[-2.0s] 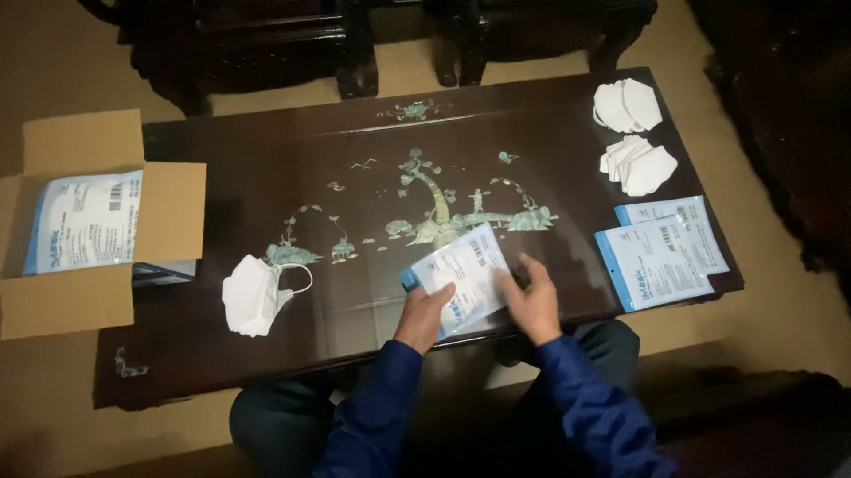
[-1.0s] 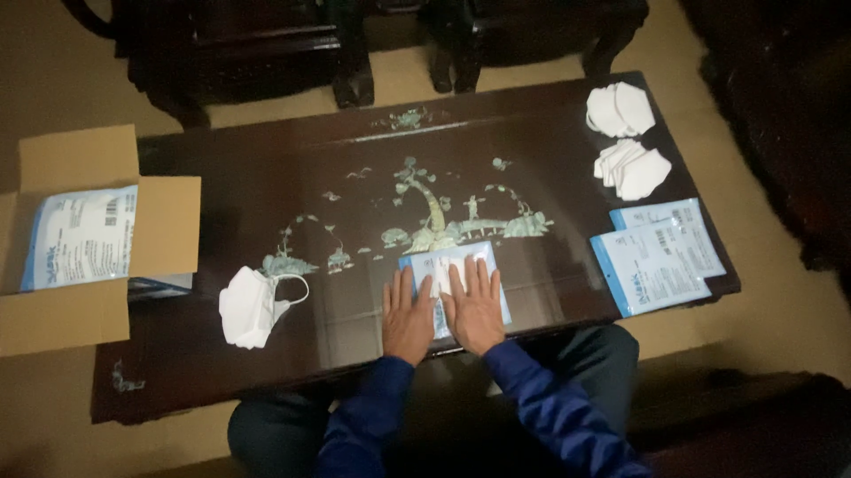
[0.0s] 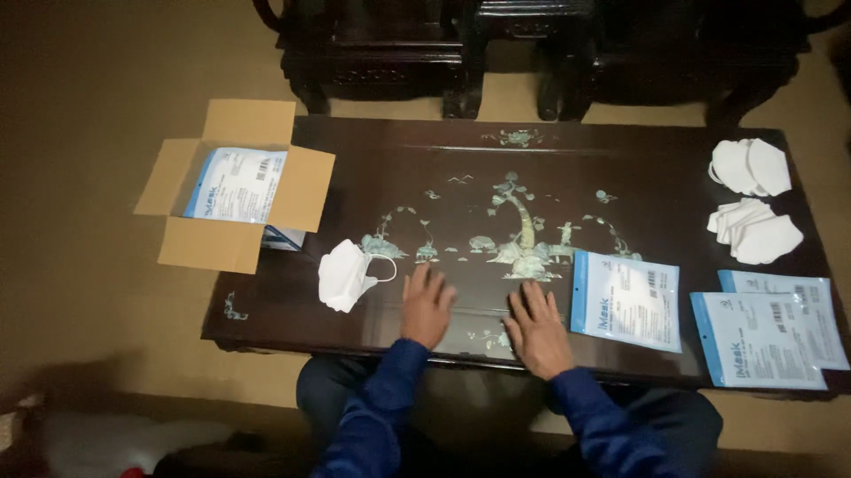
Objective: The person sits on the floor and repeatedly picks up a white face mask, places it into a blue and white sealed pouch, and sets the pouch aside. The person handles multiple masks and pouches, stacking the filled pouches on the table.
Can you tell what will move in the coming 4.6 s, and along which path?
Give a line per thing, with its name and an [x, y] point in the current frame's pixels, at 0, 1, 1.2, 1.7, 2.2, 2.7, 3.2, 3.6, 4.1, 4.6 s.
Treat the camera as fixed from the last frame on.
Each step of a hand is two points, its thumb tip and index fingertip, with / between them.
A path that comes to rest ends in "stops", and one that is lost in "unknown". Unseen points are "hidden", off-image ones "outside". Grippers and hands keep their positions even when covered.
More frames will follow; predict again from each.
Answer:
blue and white pouch: [626, 301] [626, 301] [626, 301] [626, 301] [626, 301] [626, 301] [628, 297] [608, 297] [574, 298] [577, 301]
white face mask: [344, 275] [344, 270] [346, 269] [351, 258] [493, 281] [492, 317] [485, 313] [505, 314] [524, 318] [529, 309]
left hand: [454, 289]/[443, 276] [346, 280]/[316, 271] [333, 281]/[319, 276] [335, 278]/[326, 276] [483, 290]/[476, 284] [487, 313]/[484, 296] [488, 301]/[486, 300] [510, 301]/[506, 306] [533, 313]/[528, 313] [541, 293]/[543, 305]
right hand: [506, 320]/[511, 294] [505, 319]/[511, 297] [505, 318]/[511, 296] [509, 312]/[520, 288] [498, 300]/[499, 300] [511, 305]/[510, 301] [580, 292]/[609, 281] [572, 313]/[579, 306] [555, 320]/[559, 317] [546, 326]/[549, 332]

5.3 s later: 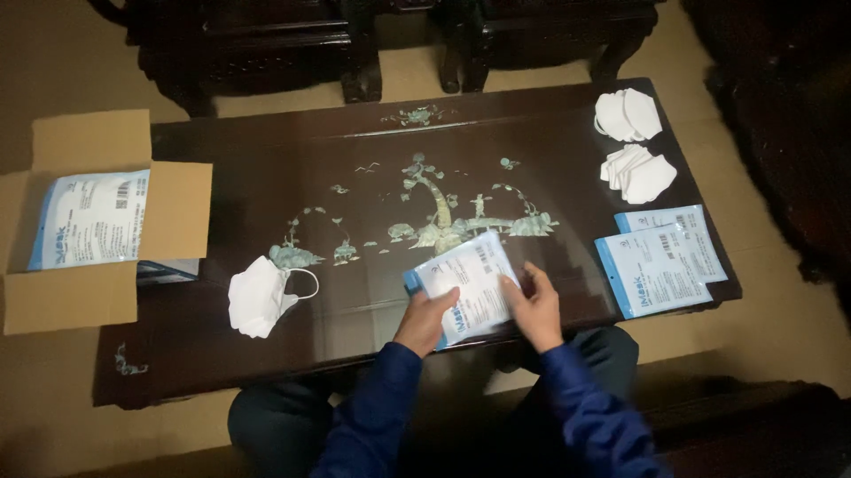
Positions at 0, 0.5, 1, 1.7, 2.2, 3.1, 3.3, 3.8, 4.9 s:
blue and white pouch: [465, 285] [458, 287] [483, 280] [531, 264] [531, 264] [531, 264] [531, 264] [531, 264] [508, 270]
white face mask: [258, 296] [258, 296] [258, 296] [258, 296] [259, 295] [414, 287] [420, 282] [423, 315] [454, 291]
left hand: [470, 284]/[459, 278] [451, 286]/[441, 280] [395, 297]/[377, 276] [392, 299]/[375, 281] [263, 302]/[225, 303] [407, 281]/[401, 285] [422, 301]/[414, 301] [409, 292]/[397, 273] [467, 282]/[459, 286]
right hand: [505, 279]/[525, 265] [471, 285]/[477, 261] [466, 287]/[472, 260] [450, 303]/[449, 278] [439, 307]/[440, 285] [422, 295]/[423, 295] [425, 292]/[427, 297] [431, 303]/[432, 298] [486, 287]/[488, 288]

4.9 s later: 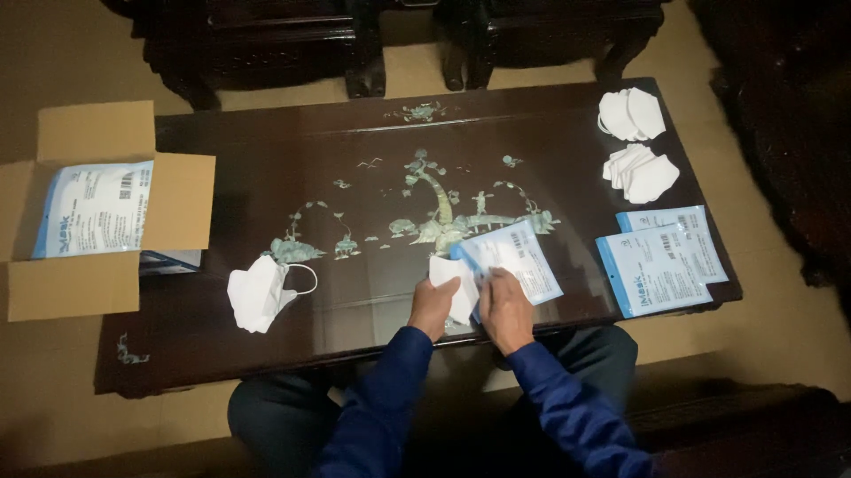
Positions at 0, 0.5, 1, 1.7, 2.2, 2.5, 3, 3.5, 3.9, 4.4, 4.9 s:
blue and white pouch: [508, 267] [497, 273] [471, 285] [461, 282] [475, 282] [542, 261] stops
white face mask: [258, 293] [258, 293] [258, 293] [258, 293] [258, 293] [258, 293] [258, 293] [261, 290] [262, 293] [402, 288] [415, 278]
left hand: [467, 277]/[460, 281] [462, 263]/[462, 281] [469, 283]/[458, 275] [448, 286]/[441, 294] [419, 287]/[410, 266] [405, 296]/[394, 276] [257, 286]/[255, 281] [269, 297]/[239, 295] [243, 293]/[237, 293] [375, 270]/[363, 263] [425, 303]/[413, 296]
right hand: [486, 283]/[488, 284] [476, 292]/[480, 292] [503, 277]/[509, 270] [486, 275]/[497, 256] [458, 289]/[465, 261] [528, 266]/[536, 240] [432, 306]/[433, 280] [433, 307]/[433, 282] [436, 293]/[437, 273] [404, 299]/[403, 292] [423, 292]/[425, 294]

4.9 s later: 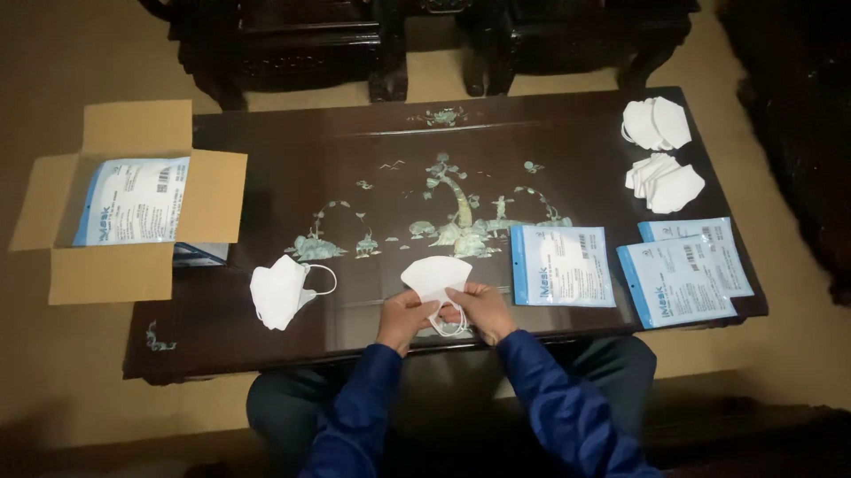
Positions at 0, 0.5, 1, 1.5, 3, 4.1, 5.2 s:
blue and white pouch: [562, 266] [562, 266] [562, 266] [565, 266] [518, 272] [485, 280] [487, 286]
white face mask: [436, 278] [441, 306] [432, 292] [439, 294] [481, 286] hidden hidden
left hand: [444, 304]/[432, 296] [430, 299]/[433, 295] [435, 279]/[436, 274] [441, 283]/[442, 283] [490, 269]/[491, 277] [470, 277]/[471, 276] [460, 288]/[458, 266]
right hand: [443, 292]/[445, 294] [460, 282]/[454, 289] [444, 290]/[450, 293] [521, 282]/[549, 265] [498, 296]/[499, 300] [504, 302]/[508, 304] [467, 285]/[485, 260]

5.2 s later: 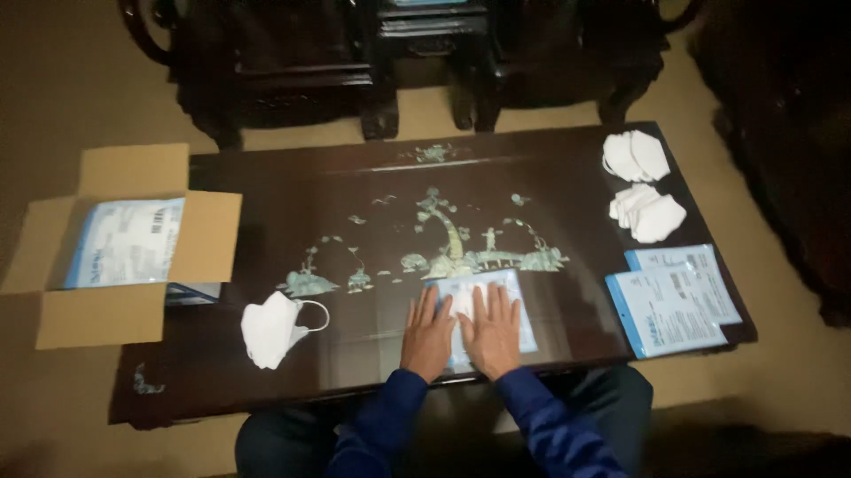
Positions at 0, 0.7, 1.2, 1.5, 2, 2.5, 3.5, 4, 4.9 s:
blue and white pouch: [479, 316] [556, 296] [556, 296] [556, 296] [556, 296] [556, 296] [556, 296] [539, 297] [498, 314]
white face mask: [271, 329] [271, 329] [275, 318] [274, 319] [404, 316] [435, 298] [429, 323] [454, 324] hidden
left hand: [452, 319]/[450, 297] [412, 322]/[401, 301] [282, 325]/[256, 326] [280, 328]/[244, 313] [402, 312]/[391, 304] [432, 319]/[425, 313] [431, 317]/[432, 318] [457, 315]/[454, 317] [480, 306]/[477, 316]
right hand: [459, 316]/[476, 290] [473, 321]/[478, 295] [450, 335]/[455, 308] [450, 335]/[455, 308] [428, 329]/[424, 303] [441, 317]/[439, 319] [490, 296]/[502, 290] [514, 313]/[520, 309] [478, 340]/[483, 337]

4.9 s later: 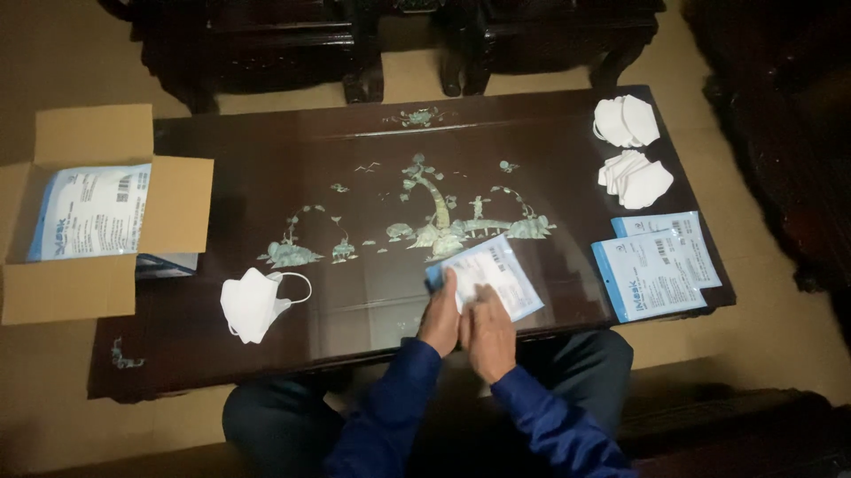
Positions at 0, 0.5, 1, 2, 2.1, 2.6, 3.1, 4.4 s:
blue and white pouch: [485, 283] [465, 295] [456, 291] [527, 265] stops
white face mask: [250, 304] [250, 304] [250, 304] [250, 304] [250, 304] [253, 299] [254, 299] [414, 280]
left hand: [468, 275]/[464, 286] [447, 290]/[436, 284] [447, 287]/[432, 281] [394, 297]/[375, 279] [372, 293]/[361, 278] [272, 310]/[230, 308] [270, 307]/[233, 307] [395, 282]/[392, 286]
right hand: [465, 310]/[470, 306] [496, 288]/[501, 276] [496, 280]/[505, 262] [451, 310]/[447, 281] [429, 320]/[425, 293] [428, 320]/[428, 296] [429, 320]/[428, 295] [420, 291]/[421, 293]

